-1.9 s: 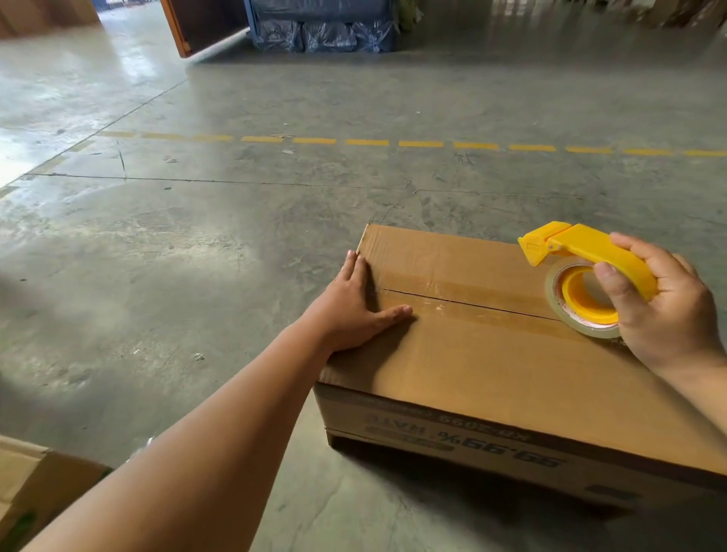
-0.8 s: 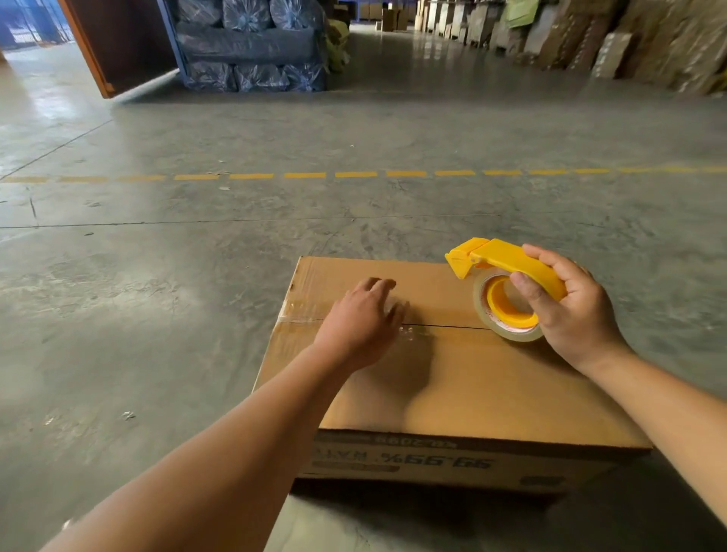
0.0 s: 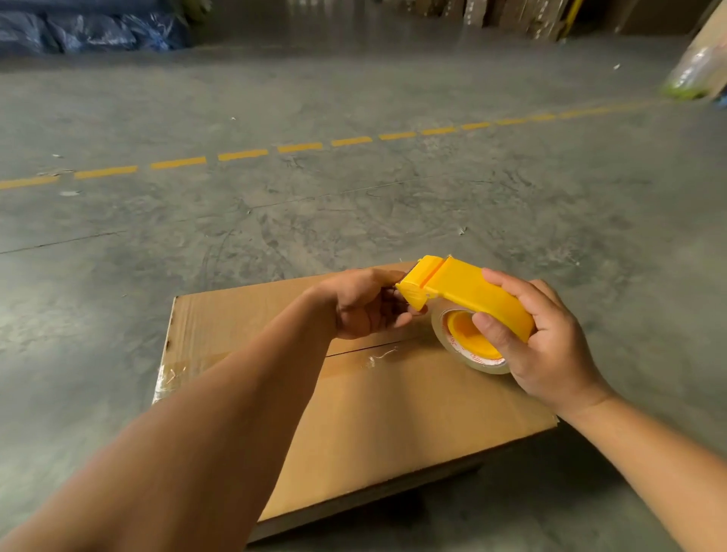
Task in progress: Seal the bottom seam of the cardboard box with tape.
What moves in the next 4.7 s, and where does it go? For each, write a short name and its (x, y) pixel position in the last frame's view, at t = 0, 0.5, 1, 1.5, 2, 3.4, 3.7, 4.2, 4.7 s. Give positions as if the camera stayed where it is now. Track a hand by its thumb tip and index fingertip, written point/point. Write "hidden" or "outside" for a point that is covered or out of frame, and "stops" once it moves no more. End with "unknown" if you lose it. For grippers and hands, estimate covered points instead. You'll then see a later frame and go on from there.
yellow tape dispenser: (468, 310) (490, 322) (507, 327) (512, 327) (504, 332) (542, 335) (539, 333) (545, 345) (542, 343)
left hand: (413, 283)/(424, 292) (422, 286)/(432, 286) (439, 282)/(448, 287) (447, 278)/(453, 283) (449, 276)/(457, 282) (450, 253)/(450, 254) (445, 247)/(444, 249) (445, 253)/(441, 253) (445, 254)/(438, 252)
right hand: (483, 316)/(486, 273) (494, 337)/(517, 283) (512, 343)/(537, 298) (517, 344)/(526, 303) (523, 329)/(500, 325) (558, 333)/(559, 298) (557, 325)/(557, 295) stops

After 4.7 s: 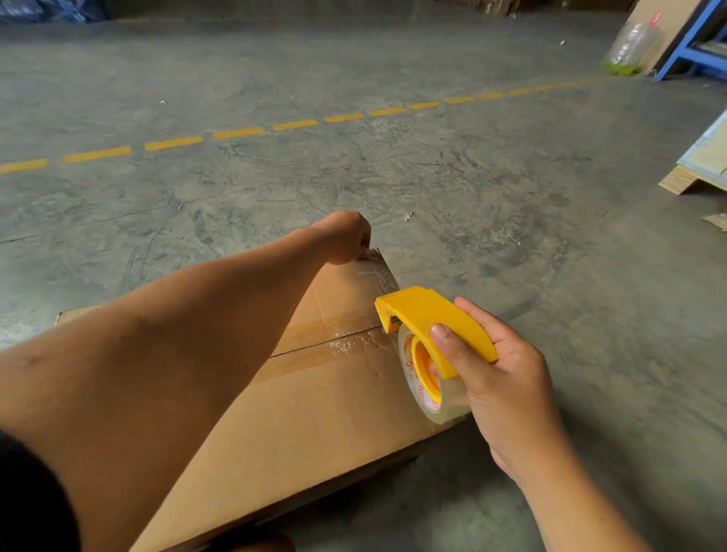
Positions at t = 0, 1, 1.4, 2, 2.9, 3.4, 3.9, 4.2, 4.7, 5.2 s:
yellow tape dispenser: (434, 347) (437, 360) (434, 356) (457, 425) (469, 474) (490, 489) outside outside outside outside
left hand: (367, 248)/(362, 246) (373, 249)/(374, 240) (382, 275)/(388, 250) (386, 281)/(391, 254) (408, 321)/(422, 295) (422, 340)/(433, 312) (430, 349)/(434, 313) (436, 354)/(440, 312) (461, 404)/(467, 357) (468, 417)/(474, 366)
right hand: (442, 331)/(455, 294) (444, 336)/(455, 304) (437, 339)/(453, 304) (464, 409)/(478, 362) (478, 473)/(499, 406) (502, 488)/(514, 419) outside/(558, 495) outside/(550, 495) outside/(543, 496) (533, 524)/(533, 484)

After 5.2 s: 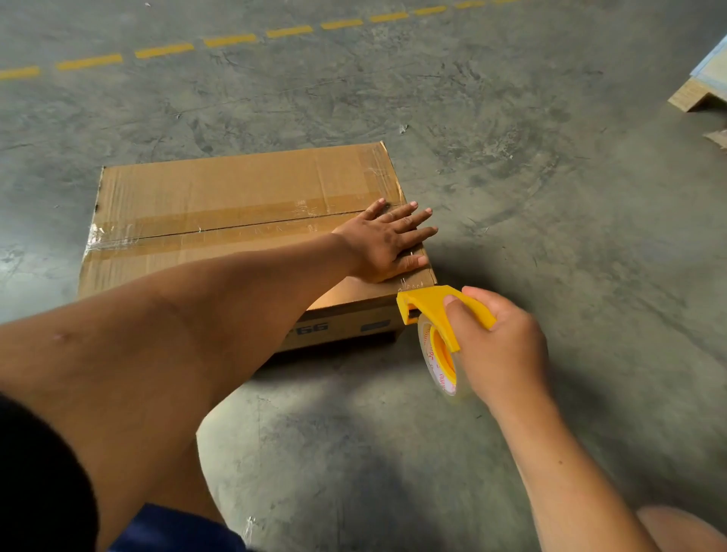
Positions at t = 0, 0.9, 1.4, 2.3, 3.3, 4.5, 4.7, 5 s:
yellow tape dispenser: (443, 331) (444, 341) (451, 332) (242, 256) (69, 224) (67, 261) (50, 274) (15, 267)
printed cardboard box: (252, 239) (252, 239) (252, 239) (293, 236) (264, 238) stops
left hand: (425, 254)/(436, 223) (419, 264)/(427, 226) (415, 278)/(424, 227) (193, 255)/(147, 216) (118, 169)/(134, 212) (135, 219)/(138, 224) (132, 208)/(134, 211) (128, 186)/(136, 187)
right hand: (453, 295)/(463, 284) (451, 320)/(463, 305) (462, 314)/(475, 294) (245, 230)/(254, 201) (79, 222)/(103, 186) (63, 254)/(119, 213) (38, 265)/(91, 236) (12, 256)/(46, 235)

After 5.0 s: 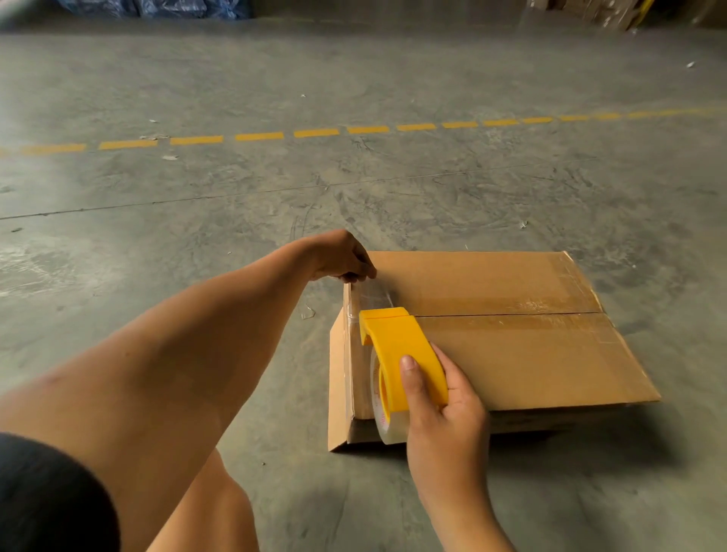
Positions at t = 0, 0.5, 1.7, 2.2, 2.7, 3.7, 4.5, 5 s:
yellow tape dispenser: (400, 366) (386, 339) (374, 330) (382, 354) (378, 396) (390, 444) (398, 486) (403, 505)
left hand: (371, 272)/(371, 272) (363, 253)/(362, 252) (366, 236)/(370, 226) (391, 268)/(400, 247) (393, 278)/(402, 251) (419, 359)/(430, 313) (427, 379)/(440, 328) (430, 394)/(442, 335)
right hand: (412, 361)/(417, 341) (393, 323)/(395, 311) (380, 307)/(391, 299) (391, 337)/(409, 307) (385, 384)/(398, 354) (399, 443)/(416, 401) (403, 477)/(423, 436) (414, 481)/(412, 472)

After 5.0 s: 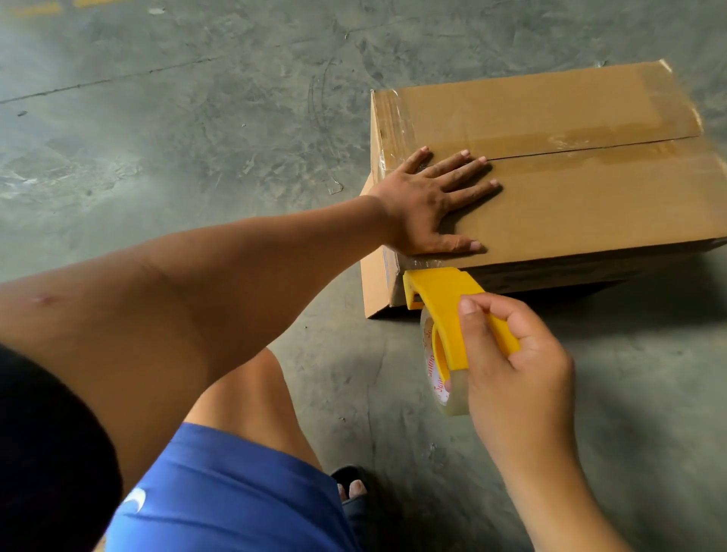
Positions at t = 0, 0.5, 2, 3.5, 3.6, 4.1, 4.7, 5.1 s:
yellow tape dispenser: (454, 332) (477, 331) (581, 357) (626, 390) (618, 390) (580, 407) (574, 401) (577, 394)
printed cardboard box: (545, 184) (545, 184) (545, 184) (545, 184) (545, 184) (613, 224) (621, 212) (622, 214)
left hand: (480, 243)/(496, 179) (490, 265)/(508, 190) (554, 247)/(535, 171) (480, 302)/(481, 230) (483, 297)/(483, 230) (496, 292)/(488, 233) (487, 259)/(469, 218) (515, 258)/(504, 210)
right hand: (468, 309)/(465, 302) (493, 299)/(482, 293) (622, 291)/(602, 300) (667, 363)/(627, 342) (666, 366)/(626, 342) (622, 388)/(610, 364) (620, 382)/(602, 365) (613, 378)/(596, 365)

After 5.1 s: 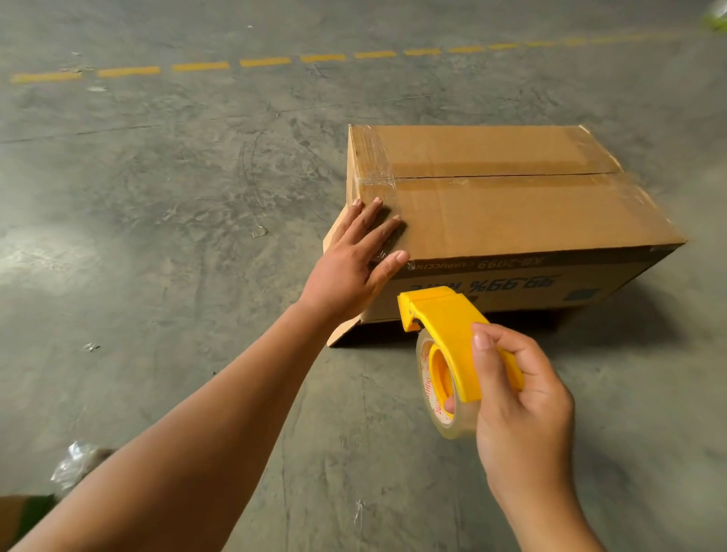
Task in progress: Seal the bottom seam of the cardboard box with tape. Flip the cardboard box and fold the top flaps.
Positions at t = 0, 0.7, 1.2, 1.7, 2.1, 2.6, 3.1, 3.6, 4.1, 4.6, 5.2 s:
yellow tape dispenser: (452, 355) (472, 329) (519, 265) (670, 305) (639, 365) (606, 373) (598, 379) (621, 374) stops
printed cardboard box: (500, 219) (503, 227) (510, 212) (497, 221) (500, 224) (500, 224) (500, 224) (500, 224) (500, 224) (439, 217) (424, 226)
left hand: (403, 251)/(393, 214) (404, 266)/(391, 218) (430, 229)/(420, 197) (552, 237)/(523, 193) (594, 241)/(550, 202) (634, 245)/(606, 197) (626, 244)/(599, 198) (581, 242)/(559, 198) (444, 197)/(401, 150) (357, 181)/(315, 149) (348, 171)/(302, 154)
right hand: (486, 336)/(474, 330) (508, 328)/(478, 311) (549, 243)/(518, 229) (691, 297)/(660, 281) (657, 362)/(650, 358) (623, 361)/(612, 361) (611, 381)/(620, 391) (631, 276)/(627, 251) (591, 200)/(612, 178) (546, 188)/(575, 162) (532, 167)/(542, 145)

